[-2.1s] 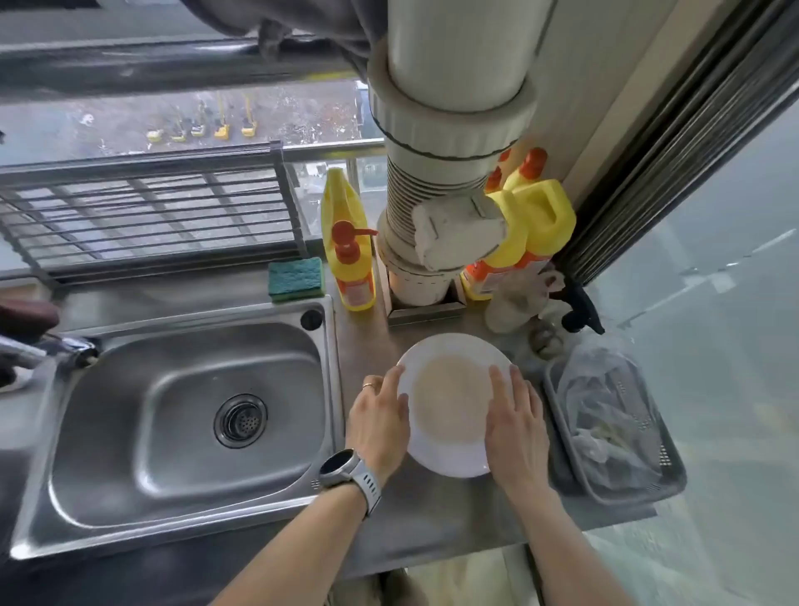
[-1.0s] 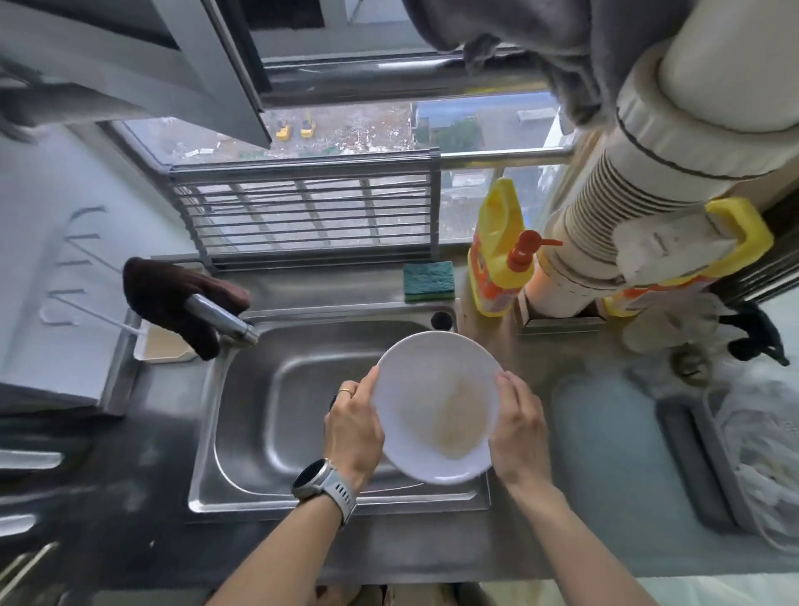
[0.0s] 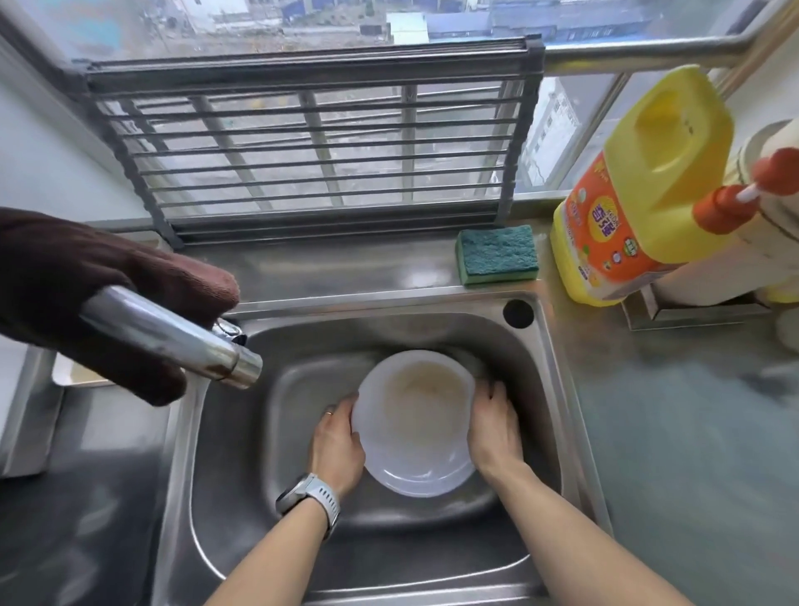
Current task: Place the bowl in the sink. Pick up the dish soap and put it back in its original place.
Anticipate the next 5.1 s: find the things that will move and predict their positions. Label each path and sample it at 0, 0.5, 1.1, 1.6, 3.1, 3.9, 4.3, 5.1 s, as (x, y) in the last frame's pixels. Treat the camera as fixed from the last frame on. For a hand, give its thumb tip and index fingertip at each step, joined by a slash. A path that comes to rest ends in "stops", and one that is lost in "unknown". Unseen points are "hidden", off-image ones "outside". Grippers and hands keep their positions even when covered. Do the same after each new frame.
yellow dish soap bottle with red pump: (643, 194) (643, 194) (643, 194) (645, 178) (321, 463) (337, 444) (336, 440) (746, 386)
left hand: (355, 436)/(359, 399) (355, 454)/(356, 414) (455, 420)/(438, 385) (786, 218)/(791, 137) (351, 537)/(356, 516) (370, 507)/(374, 486) (370, 510)/(372, 492) outside
right hand: (482, 406)/(483, 376) (495, 429)/(481, 388) (573, 400)/(599, 363) (714, 245)/(747, 219) (340, 543)/(343, 522) (368, 524)/(371, 501) (337, 536)/(358, 498) outside

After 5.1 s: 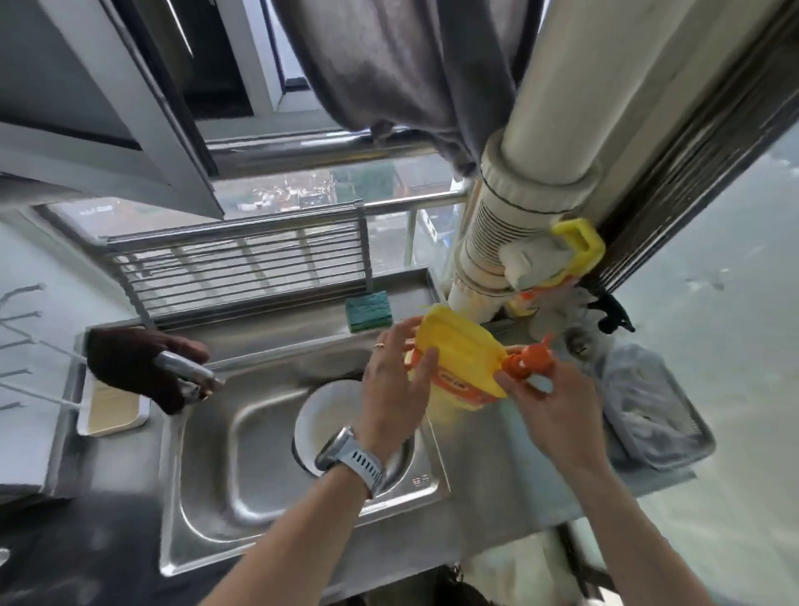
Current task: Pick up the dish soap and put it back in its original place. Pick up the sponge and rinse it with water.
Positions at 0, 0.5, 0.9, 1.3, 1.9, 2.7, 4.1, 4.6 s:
yellow dish soap bottle with red pump: (464, 359) (555, 364) (561, 376) stops
green sponge: (368, 311) (368, 311) (368, 311) (368, 311) (359, 324) (346, 433) stops
left hand: (435, 346)/(424, 320) (542, 364)/(537, 325) (436, 340)/(429, 326) (351, 316)/(340, 299) (354, 344)/(349, 308) (277, 416)/(268, 421) (214, 395)/(191, 396) unknown
right hand: (497, 376)/(506, 356) (605, 359)/(614, 346) (589, 374)/(623, 376) (381, 311)/(380, 290) (373, 338)/(363, 306) (365, 447)/(355, 418) (205, 398)/(209, 400) (210, 399)/(213, 403)

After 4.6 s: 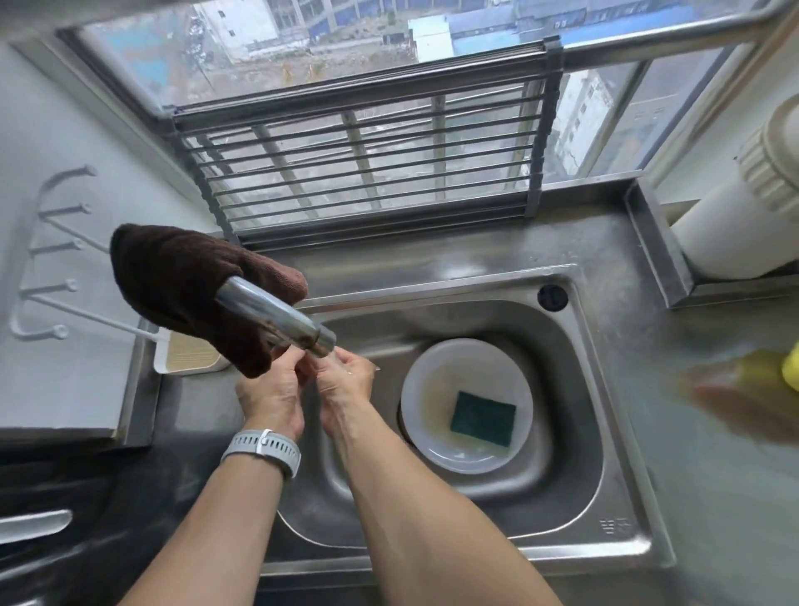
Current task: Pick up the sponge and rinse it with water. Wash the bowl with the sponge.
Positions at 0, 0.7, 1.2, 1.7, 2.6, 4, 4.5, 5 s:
white shallow bowl: (466, 405) (464, 405) (467, 410) (465, 407) (458, 407) (452, 408) (458, 424) (445, 408)
green sponge: (483, 419) (471, 414) (428, 393) (417, 406) (477, 422) (421, 382) (418, 374) (406, 405)
right hand: (303, 351)/(306, 356) (478, 426)/(482, 397) (453, 417)/(442, 381) (432, 413)/(416, 377) (502, 446)/(485, 412) (436, 396)/(424, 369) (434, 385)/(422, 356) (417, 417)/(405, 385)

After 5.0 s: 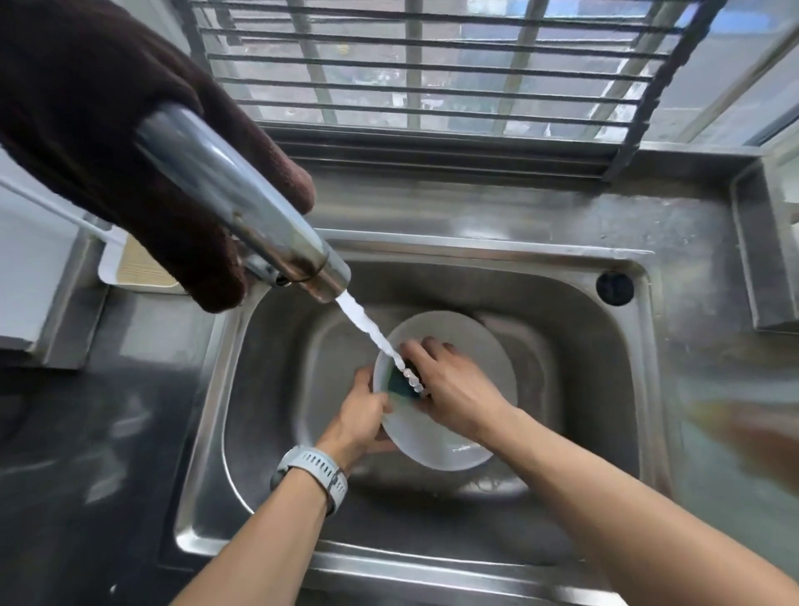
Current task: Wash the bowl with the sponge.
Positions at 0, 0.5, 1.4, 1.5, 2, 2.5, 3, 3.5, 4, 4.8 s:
white shallow bowl: (446, 390) (455, 405) (451, 380) (444, 386) (452, 384) (448, 419) (444, 416) (431, 407) (431, 398) (444, 367)
green sponge: (406, 380) (440, 426) (417, 419) (453, 446) (444, 378) (553, 385) (434, 388) (496, 377) (411, 316) (495, 386)
left hand: (390, 404)/(392, 372) (392, 371)/(402, 377) (383, 349)/(401, 367) (393, 368)/(393, 360) (410, 384)/(413, 354) (402, 415)/(443, 403) (417, 405)/(437, 377) (382, 394)/(393, 375) (381, 371)/(398, 348) (469, 428)/(479, 369)
right hand: (414, 396)/(407, 356) (444, 445)/(451, 402) (410, 437)/(421, 399) (452, 462)/(458, 421) (435, 381)/(454, 346) (547, 371)/(543, 344) (421, 413)/(428, 358) (484, 382)/(498, 363) (411, 332)/(415, 296) (466, 346)/(477, 343)

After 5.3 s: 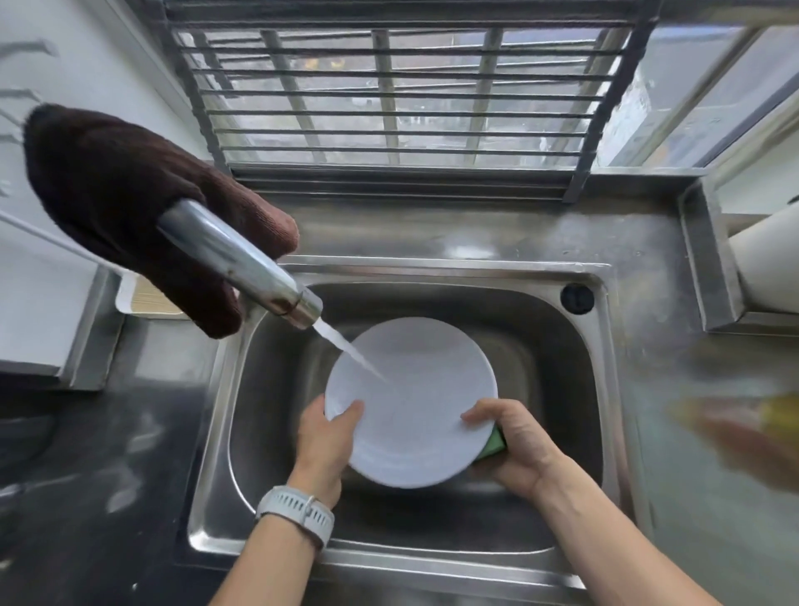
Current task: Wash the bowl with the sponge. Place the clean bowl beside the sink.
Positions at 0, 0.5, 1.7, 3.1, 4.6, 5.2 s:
white shallow bowl: (411, 401) (357, 393) (413, 392) (378, 383) (491, 461) (535, 500)
green sponge: (492, 441) (441, 383) (504, 365) stops
left hand: (361, 404)/(349, 396) (334, 394)/(307, 378) (341, 376)/(355, 378) (395, 434)/(395, 440) (398, 526)/(409, 527) (431, 567)/(419, 523)
right hand: (459, 424)/(445, 406) (411, 371)/(444, 362) (363, 394)/(359, 349) (339, 324)/(373, 286) (593, 440)/(597, 476) (670, 580)/(679, 587)

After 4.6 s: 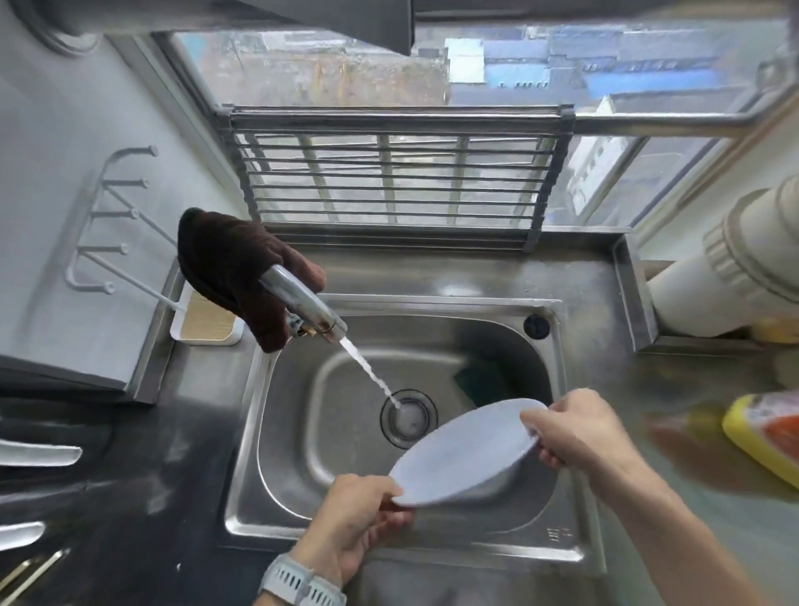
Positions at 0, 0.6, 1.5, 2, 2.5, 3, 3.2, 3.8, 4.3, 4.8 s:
white shallow bowl: (468, 452) (495, 476) (709, 537) (719, 540) stops
yellow dish soap bottle with red pump: (767, 434) (767, 434) (767, 434) (767, 434) outside outside (792, 387) (628, 245) (645, 241) (657, 235)
left hand: (396, 504)/(405, 506) (421, 529)/(412, 499) (671, 556)/(648, 553) (547, 492)/(536, 496) outside outside outside (687, 188)/(685, 178) (673, 218)/(691, 205) (537, 313)/(541, 307)
right hand: (538, 427)/(539, 451) (596, 531)/(603, 536) outside (733, 475)/(743, 461) outside outside outside (702, 218)/(729, 231) (686, 238)/(720, 252) (549, 376)/(563, 359)

